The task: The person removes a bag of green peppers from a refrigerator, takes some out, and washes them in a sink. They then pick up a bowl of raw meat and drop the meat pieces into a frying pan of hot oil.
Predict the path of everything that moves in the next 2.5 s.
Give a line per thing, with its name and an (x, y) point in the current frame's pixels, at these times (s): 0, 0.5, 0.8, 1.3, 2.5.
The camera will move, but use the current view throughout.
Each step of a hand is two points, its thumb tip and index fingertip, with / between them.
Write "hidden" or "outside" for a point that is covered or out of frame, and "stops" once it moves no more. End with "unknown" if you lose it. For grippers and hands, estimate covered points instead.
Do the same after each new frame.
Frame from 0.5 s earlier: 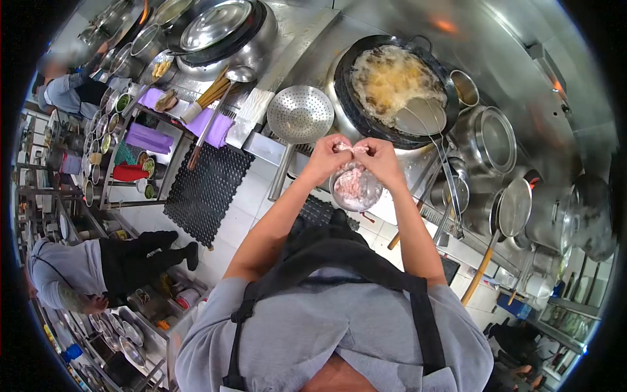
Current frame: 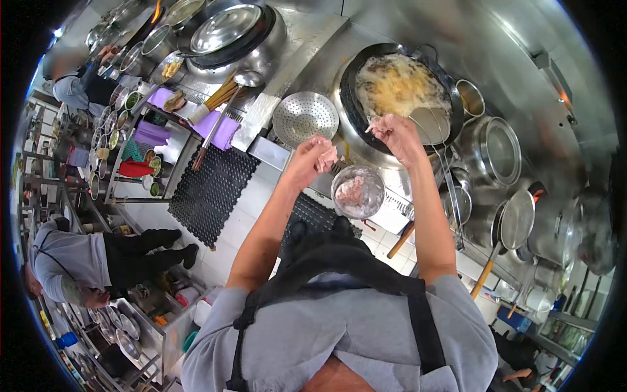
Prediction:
handful of raw meat pieces: (326, 158) (332, 159) (335, 154) (343, 153) (344, 157)
raw meat piece: hidden hidden hidden (364, 152) (379, 138)
left hand: (325, 145)/(326, 141) (331, 160)/(336, 149) (339, 155)/(340, 149) (349, 155)/(349, 152) (343, 147)/(348, 142)
right hand: (382, 123)/(379, 116) (399, 79)/(393, 71) (361, 132)/(356, 124) (366, 152)/(363, 147) (378, 141)/(374, 132)

